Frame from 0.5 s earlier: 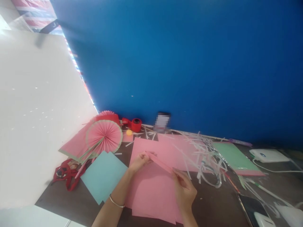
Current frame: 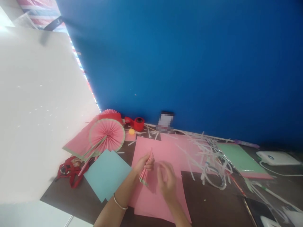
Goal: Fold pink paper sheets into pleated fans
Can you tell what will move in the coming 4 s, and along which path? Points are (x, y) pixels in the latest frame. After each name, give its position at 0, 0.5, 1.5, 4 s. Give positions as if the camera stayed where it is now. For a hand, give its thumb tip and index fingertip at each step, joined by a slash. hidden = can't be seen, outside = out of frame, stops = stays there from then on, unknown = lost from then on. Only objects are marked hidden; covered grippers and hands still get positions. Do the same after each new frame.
pleated pink paper fan: (146, 170) (148, 172) (152, 174) (143, 168)
left hand: (150, 151)/(150, 159) (155, 156)/(155, 166) (160, 159)/(160, 167) (146, 150)/(147, 150)
right hand: (158, 169)/(157, 162) (157, 157)/(156, 154) (160, 156)/(157, 158) unknown

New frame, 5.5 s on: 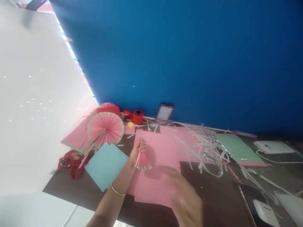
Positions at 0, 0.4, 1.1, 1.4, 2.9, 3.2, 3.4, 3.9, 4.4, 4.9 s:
pleated pink paper fan: (143, 158) (146, 156) (167, 166) (167, 162) (170, 146) (170, 144) (170, 145) (169, 143) (170, 145) (173, 153)
left hand: (140, 138)/(142, 140) (142, 139)/(148, 145) (161, 162)/(160, 156) (158, 159)/(157, 155) (153, 150)/(154, 155) (154, 150)/(155, 155) unknown

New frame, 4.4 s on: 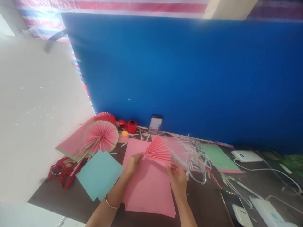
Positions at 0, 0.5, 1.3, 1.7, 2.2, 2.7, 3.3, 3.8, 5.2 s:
pleated pink paper fan: (159, 152) (161, 159) (158, 169) stops
left hand: (143, 156)/(145, 157) (146, 160)/(150, 159) (143, 162)/(145, 162) stops
right hand: (167, 166)/(170, 165) (173, 159)/(174, 156) (166, 170)/(163, 173) (164, 171)/(162, 172) (165, 178)/(164, 180) (170, 176)/(162, 172) (170, 177)/(160, 172) (165, 173)/(163, 172) (166, 176)/(163, 176)

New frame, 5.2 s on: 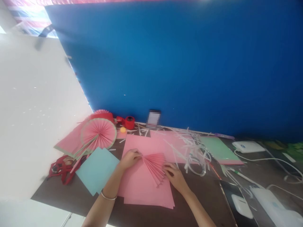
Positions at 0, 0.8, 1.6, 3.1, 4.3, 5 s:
left hand: (140, 157)/(144, 158) (141, 157)/(144, 156) (142, 158)/(145, 159) (152, 149)/(151, 148) (142, 153)/(149, 153) (152, 179)/(152, 151)
right hand: (165, 169)/(162, 170) (166, 165)/(165, 162) (167, 167)/(163, 166) stops

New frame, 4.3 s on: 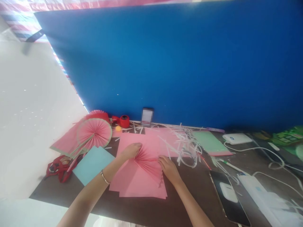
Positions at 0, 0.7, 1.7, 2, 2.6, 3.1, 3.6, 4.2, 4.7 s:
pleated pink paper fan: (150, 163) (151, 165) (151, 164) (151, 163) (151, 165) (150, 167) (149, 167) (149, 161) (150, 156)
left hand: (137, 150)/(143, 149) (146, 173)/(146, 147) (140, 168)/(146, 158) (141, 170)/(144, 152) (141, 166)/(145, 153) (140, 172)/(137, 169) (136, 174)/(138, 164) (138, 160)/(140, 150) (140, 155)/(137, 147)

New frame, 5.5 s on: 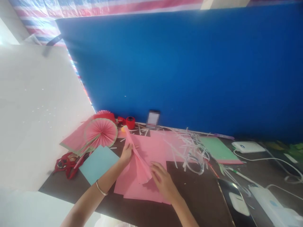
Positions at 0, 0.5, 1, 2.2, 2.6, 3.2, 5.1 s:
pleated pink paper fan: (140, 161) (139, 161) (139, 160) (135, 159) (131, 155) (131, 157) (112, 141)
left hand: (133, 141)/(134, 144) (136, 141)/(141, 143) (135, 140)/(138, 144) (121, 126)/(122, 129) (116, 129)/(113, 130) unknown
right hand: (153, 171)/(149, 169) (146, 163)/(144, 160) (139, 168)/(138, 175) (145, 179)/(142, 185) (147, 177)/(142, 177) (147, 178)/(140, 175) unknown

